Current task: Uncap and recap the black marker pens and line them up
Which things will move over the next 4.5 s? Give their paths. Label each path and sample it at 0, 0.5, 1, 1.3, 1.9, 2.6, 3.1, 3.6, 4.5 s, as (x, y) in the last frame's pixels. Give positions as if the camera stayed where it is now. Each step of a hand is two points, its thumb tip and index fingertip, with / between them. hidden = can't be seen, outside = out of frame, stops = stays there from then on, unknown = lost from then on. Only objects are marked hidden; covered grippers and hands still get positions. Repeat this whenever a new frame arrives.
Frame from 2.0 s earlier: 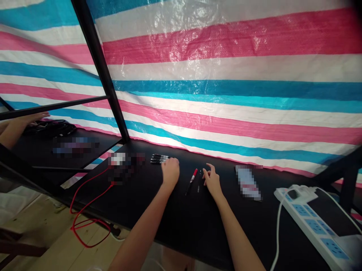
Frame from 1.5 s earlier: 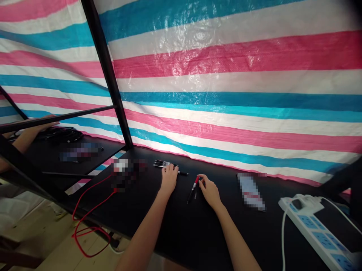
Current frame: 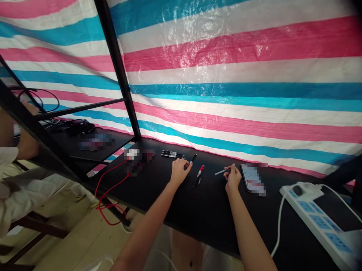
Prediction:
black marker pen: (188, 164) (190, 175) (196, 180) stops
black marker pen: (172, 156) (172, 156) (172, 156) (172, 156) (172, 156) (170, 162) (189, 161) (196, 166) (193, 176)
thin translucent pen refill: (223, 171) (210, 181) (204, 179) stops
left hand: (191, 166)/(189, 168) (194, 171)/(190, 175) (194, 173)/(195, 173) (178, 165)/(177, 158) (176, 163)/(175, 155) (174, 163)/(174, 161) (191, 163)/(192, 161) (199, 170)/(199, 169) (197, 169)/(192, 174)
right hand: (233, 165)/(229, 170) (213, 168)/(212, 172) (208, 169)/(207, 170) (209, 171)/(206, 170) (209, 171)/(204, 169) (209, 170)/(204, 169) (208, 166)/(205, 164) (209, 165)/(205, 165) (211, 165)/(210, 169)

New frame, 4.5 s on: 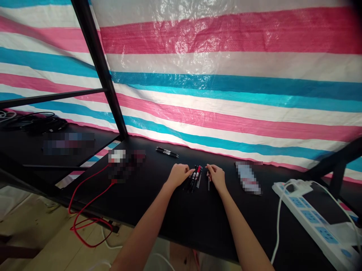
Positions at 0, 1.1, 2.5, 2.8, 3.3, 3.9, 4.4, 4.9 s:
black marker pen: (167, 153) (168, 153) (181, 160) (189, 163) (191, 166) (192, 167) (183, 161) (187, 176)
thin translucent pen refill: (209, 179) (202, 179) stops
thin translucent pen refill: hidden hidden hidden hidden hidden (208, 165) (219, 172) (210, 182)
left hand: (194, 169)/(188, 174) (174, 161)/(175, 154) (183, 161)/(182, 160) (191, 164)/(190, 163) (194, 168)/(194, 167) (194, 169)/(194, 168) (186, 162)/(183, 163) (191, 168)/(185, 174)
right hand: (208, 164)/(206, 168) (207, 169)/(202, 168) (207, 168)/(202, 167) (205, 167)/(201, 166) (206, 165)/(202, 162) (208, 164)/(205, 163) (227, 161)/(222, 164) (209, 165)/(210, 161)

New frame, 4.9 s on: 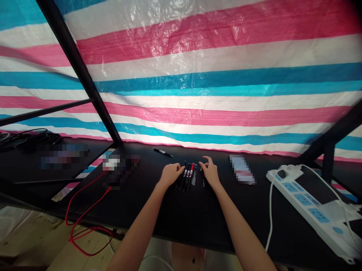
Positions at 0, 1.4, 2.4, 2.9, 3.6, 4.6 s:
black marker pen: (163, 152) (162, 152) (182, 165) (182, 164) (176, 174) (178, 176)
thin translucent pen refill: (203, 178) (196, 178) stops
thin translucent pen refill: hidden hidden hidden (201, 159) (203, 177) (197, 177)
left hand: (184, 167)/(179, 173) (165, 159)/(167, 150) (188, 167)/(187, 165) (185, 166)/(186, 164) (178, 164)/(175, 170) (176, 165)/(175, 168)
right hand: (201, 162)/(203, 157) (203, 165)/(198, 162) (197, 162)/(191, 160) (212, 156)/(207, 156) (202, 164)/(201, 162) (206, 164)/(201, 161)

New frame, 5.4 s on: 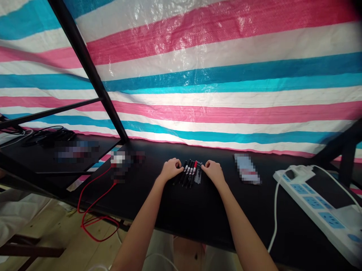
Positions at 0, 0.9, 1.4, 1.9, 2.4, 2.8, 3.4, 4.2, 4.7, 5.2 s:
black marker pen: (184, 172) (184, 172) (184, 172) (184, 172) (184, 172) (184, 172) (184, 172) (184, 172) (184, 171) (179, 164)
black marker pen: (180, 172) (177, 160) (180, 161) (180, 161) (181, 161) (181, 162) (183, 159) (165, 158) (160, 162) (160, 162)
thin translucent pen refill: (199, 175) (199, 175) (199, 175) (199, 175) (199, 175) (199, 175) (199, 175) (199, 175) (199, 175) (206, 168)
thin translucent pen refill: (200, 175) (202, 176) (209, 168) (205, 163) (201, 158) (201, 158) hidden hidden hidden hidden
left hand: (182, 168)/(179, 169) (180, 159)/(179, 162) (181, 160)/(182, 161) (183, 160)/(184, 162) (184, 162)/(185, 162) (184, 163)/(185, 162) (183, 160)/(183, 160) (169, 157)/(169, 157) (182, 162)/(179, 161) (180, 164)/(178, 163)

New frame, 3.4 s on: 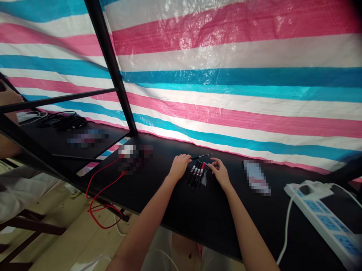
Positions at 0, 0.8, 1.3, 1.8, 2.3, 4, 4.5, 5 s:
black marker pen: (191, 172) (191, 172) (191, 171) (186, 163) (191, 162) (176, 163) (171, 161) (171, 161)
black marker pen: (192, 159) (174, 155) (168, 159) stops
thin translucent pen refill: (205, 178) (205, 178) (205, 178) (214, 171) (212, 161) hidden hidden hidden
left hand: (191, 160)/(192, 160) (177, 155)/(177, 155) (190, 162)/(187, 160) (188, 163)/(186, 162) (193, 162)/(192, 162) (176, 163)/(174, 163) (172, 161)/(172, 158) (176, 161)/(176, 161)
right hand: (209, 164)/(211, 159) (210, 169)/(212, 172) (210, 170)/(211, 173) (214, 171)/(215, 172) (220, 160)/(218, 159) unknown

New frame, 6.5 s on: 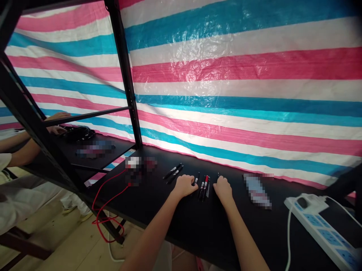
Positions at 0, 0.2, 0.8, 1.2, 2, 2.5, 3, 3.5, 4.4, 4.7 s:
black marker pen: (195, 183) (194, 181) (196, 176) (197, 175) (198, 177) (197, 173) (180, 173) (180, 173) (176, 171) (175, 171)
thin translucent pen refill: (218, 179) (219, 176) (221, 171) (223, 171) (219, 172) hidden hidden hidden hidden hidden
left hand: (197, 185)/(192, 185) (198, 184)/(192, 185) (196, 178)/(195, 179) (196, 178)/(195, 177) (197, 179)/(196, 178) (195, 176)/(195, 176) (180, 175)/(178, 174) (180, 174)/(177, 172) (189, 174)/(188, 170) (197, 181)/(196, 175)
right hand: (218, 183)/(219, 181) (218, 180)/(217, 180) (218, 171)/(215, 170) (222, 170)/(218, 170) (220, 171)/(215, 171) (217, 170)/(215, 165) (217, 170)/(213, 168) (215, 171)/(210, 170) (211, 182)/(212, 183) (210, 184)/(211, 184)

